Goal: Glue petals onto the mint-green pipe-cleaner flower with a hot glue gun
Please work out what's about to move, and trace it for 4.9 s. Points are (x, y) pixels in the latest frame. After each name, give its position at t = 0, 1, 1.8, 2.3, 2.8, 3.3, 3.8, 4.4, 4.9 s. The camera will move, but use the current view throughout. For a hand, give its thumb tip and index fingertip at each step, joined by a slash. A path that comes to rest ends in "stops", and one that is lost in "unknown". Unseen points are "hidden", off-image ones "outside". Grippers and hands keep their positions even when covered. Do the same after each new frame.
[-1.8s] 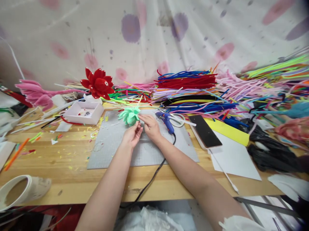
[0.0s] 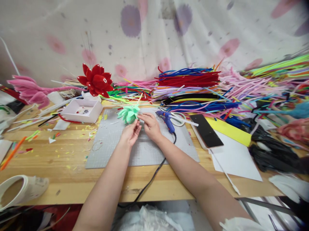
blue hot glue gun: (166, 119) (166, 119) (166, 119) (166, 119) (165, 120) (165, 119) (150, 130) (147, 131) (147, 131)
left hand: (136, 121)/(138, 120) (129, 117)/(137, 119) (92, 122)/(92, 127) (104, 127)/(104, 125) (105, 124)/(107, 124) (127, 132)/(128, 130) (125, 133)/(127, 130) (126, 131)/(128, 131) (126, 130)/(128, 132)
right hand: (146, 123)/(136, 117) (145, 124)/(136, 115) (150, 121)/(145, 117) (162, 137)/(159, 136) (163, 125)/(166, 122) (161, 122)/(160, 122) (147, 133)/(149, 136) (144, 134)/(150, 138) (143, 134)/(149, 137)

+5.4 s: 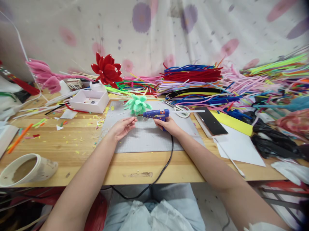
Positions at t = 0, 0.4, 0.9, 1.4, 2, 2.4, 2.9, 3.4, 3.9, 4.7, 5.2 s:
blue hot glue gun: (158, 116) (158, 116) (157, 116) (156, 116) (156, 117) (156, 117) (163, 111) (169, 108) (169, 111) stops
left hand: (134, 119)/(136, 118) (134, 119)/(135, 118) (134, 119)/(135, 119) (134, 119)/(135, 120) (134, 119)/(135, 120) (134, 119)/(135, 120) (134, 119)/(135, 119) (130, 117)/(131, 116) (131, 110)/(131, 111) (135, 107)/(136, 108) (135, 106)/(134, 110)
right hand: (154, 120)/(158, 124) (154, 120)/(158, 124) (153, 120)/(157, 125) (152, 121)/(159, 127) (152, 122)/(159, 127) (152, 122)/(157, 126) (164, 114)/(162, 120) (165, 111)/(168, 113) (168, 123)/(175, 122) (138, 103)/(135, 101) (138, 103)/(134, 102)

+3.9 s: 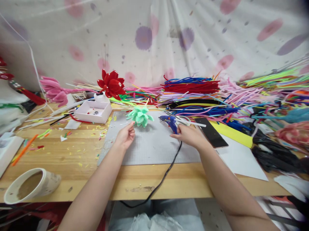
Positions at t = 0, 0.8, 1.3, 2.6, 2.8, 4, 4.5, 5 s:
left hand: (134, 122)/(134, 123) (138, 119)/(138, 120) (137, 118)/(136, 122) (137, 116)/(137, 120) (133, 118)/(138, 118) (136, 112)/(139, 106) (129, 116)/(132, 106) (118, 120)/(118, 122)
right hand: (169, 135)/(176, 133) (141, 115)/(137, 113) (141, 115)/(137, 114) (141, 116)/(136, 114) (144, 117)/(138, 111) (143, 123)/(144, 112) (147, 130)/(152, 114) (156, 135)/(153, 121)

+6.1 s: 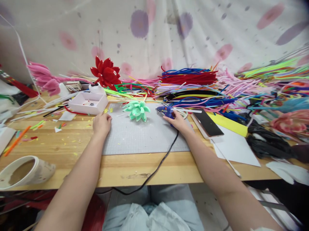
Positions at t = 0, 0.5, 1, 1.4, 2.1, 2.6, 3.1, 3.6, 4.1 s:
blue hot glue gun: (166, 112) (166, 111) (171, 105) (160, 112) (155, 117) (154, 117) stops
left hand: (110, 118)/(110, 118) (112, 117)/(113, 116) (119, 114)/(120, 112) (126, 118)/(128, 116) (131, 121)/(133, 119) stops
right hand: (164, 117)/(167, 113) (164, 116)/(165, 114) (168, 106)/(168, 107) (157, 115)/(157, 119) (151, 121)/(153, 125) stops

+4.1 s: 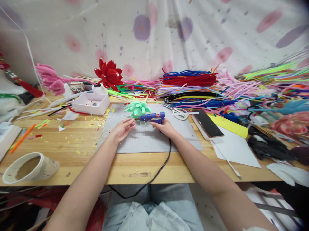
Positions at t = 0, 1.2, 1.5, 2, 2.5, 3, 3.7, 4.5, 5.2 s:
blue hot glue gun: (154, 118) (153, 118) (153, 118) (153, 118) (176, 105) (176, 109) stops
left hand: (133, 121)/(134, 119) (134, 121)/(134, 120) (134, 121)/(134, 120) (134, 121)/(134, 120) (133, 120)/(133, 120) (136, 119)/(137, 118) (150, 118)/(152, 117) (148, 113)/(148, 113) (141, 110)/(140, 110)
right hand: (150, 122)/(154, 127) (150, 122)/(153, 126) (150, 122)/(153, 125) (150, 123)/(154, 127) (175, 107)/(171, 113) (172, 111)/(175, 111) (161, 118)/(163, 119) (150, 115)/(149, 108) (147, 111)/(145, 111)

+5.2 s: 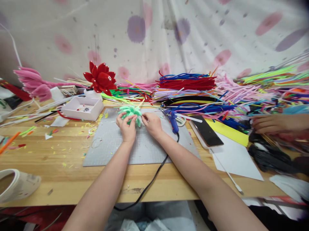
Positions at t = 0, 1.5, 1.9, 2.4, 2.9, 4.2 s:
left hand: (135, 117)/(135, 116) (131, 115)/(131, 115) (131, 115)/(131, 115) (132, 115)/(132, 114) (133, 115)/(132, 115) (93, 112)/(97, 113)
right hand: (142, 117)/(140, 117) (135, 115)/(135, 118) (135, 116)/(135, 118) (136, 115)/(136, 117) (136, 116)/(136, 118) (158, 129)/(157, 130)

